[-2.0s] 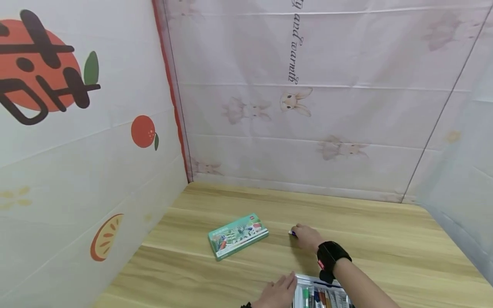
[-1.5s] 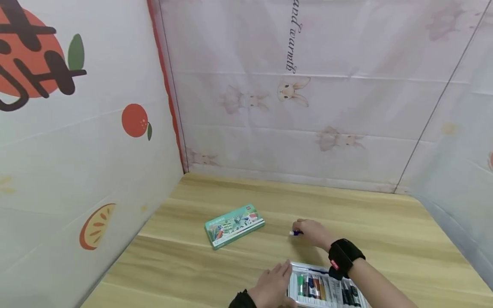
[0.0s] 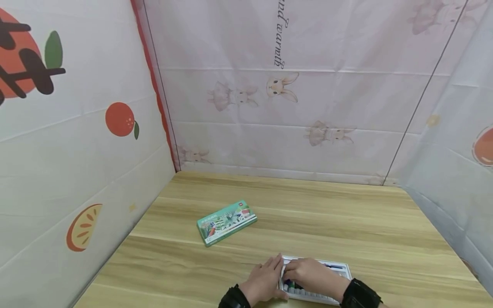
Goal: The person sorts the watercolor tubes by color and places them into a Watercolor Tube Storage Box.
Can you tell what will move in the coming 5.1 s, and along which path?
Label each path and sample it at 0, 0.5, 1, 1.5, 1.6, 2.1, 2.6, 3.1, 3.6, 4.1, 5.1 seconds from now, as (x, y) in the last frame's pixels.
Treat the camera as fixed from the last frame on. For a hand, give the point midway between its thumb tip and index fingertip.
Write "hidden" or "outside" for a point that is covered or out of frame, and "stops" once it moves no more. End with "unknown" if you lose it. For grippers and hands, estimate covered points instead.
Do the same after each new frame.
blue watercolor tube: (287, 281) (288, 281) (285, 278) (274, 247) stops
white tray of watercolor tubes: (316, 281) (316, 281) (316, 281) (300, 251) stops
left hand: (284, 278) (285, 278) (282, 274) (294, 273) (297, 276) (303, 270) stops
right hand: (281, 279) (282, 281) (284, 274) (300, 264) (299, 263) (305, 252) (306, 245) stops

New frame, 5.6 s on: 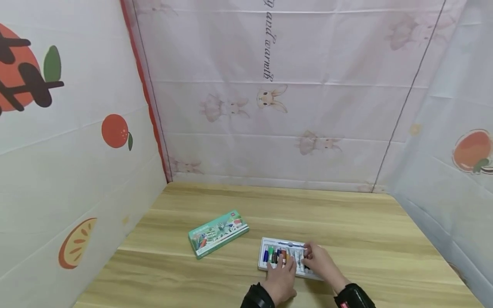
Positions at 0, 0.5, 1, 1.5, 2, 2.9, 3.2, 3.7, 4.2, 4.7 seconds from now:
right hand: (298, 253) (299, 258) (299, 255) (298, 256) (298, 255) (301, 251) (292, 266) (289, 268) (282, 267) (286, 261)

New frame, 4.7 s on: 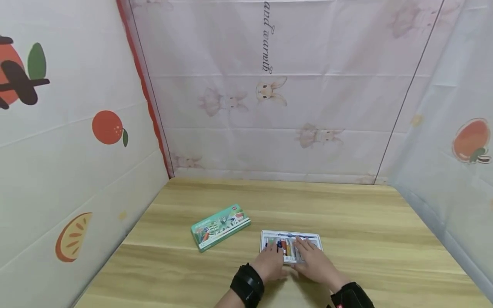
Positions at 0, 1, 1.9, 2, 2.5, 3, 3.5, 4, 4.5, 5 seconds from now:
white tray of watercolor tubes: (292, 248) (290, 246) (301, 257) (303, 257) (309, 256) (311, 262) (312, 265) (317, 265) (330, 266) (329, 265)
green illustrated watercolor box: (220, 227) (220, 227) (222, 227) (222, 231) (253, 252) (254, 256) (259, 259) (258, 262) (269, 262) (269, 261)
left hand: (283, 260) (286, 254) (206, 236) (203, 240) (230, 257) (232, 257) (236, 258) (231, 257) (241, 259) (240, 261)
right hand: (287, 254) (295, 250) (312, 266) (315, 263) (319, 263) (322, 265) (322, 265) (340, 254) (359, 260) (356, 262)

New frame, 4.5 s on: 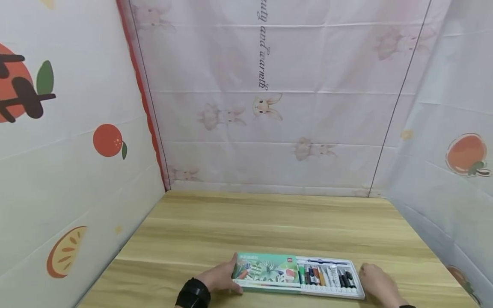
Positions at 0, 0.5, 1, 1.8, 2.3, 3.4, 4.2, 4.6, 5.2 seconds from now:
white tray of watercolor tubes: (328, 277) (327, 277) (326, 277) (310, 276) (306, 276) stops
right hand: (357, 270) (354, 273) (353, 275) (334, 271) (330, 272) (326, 272) (321, 271) (317, 271) (315, 271)

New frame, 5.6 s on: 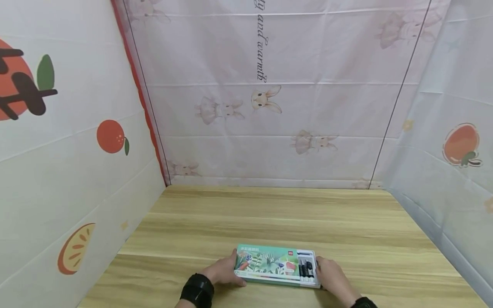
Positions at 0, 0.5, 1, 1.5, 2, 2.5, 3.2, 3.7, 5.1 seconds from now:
right hand: (313, 263) (313, 262) (308, 261) (304, 260) (300, 260) (297, 260) stops

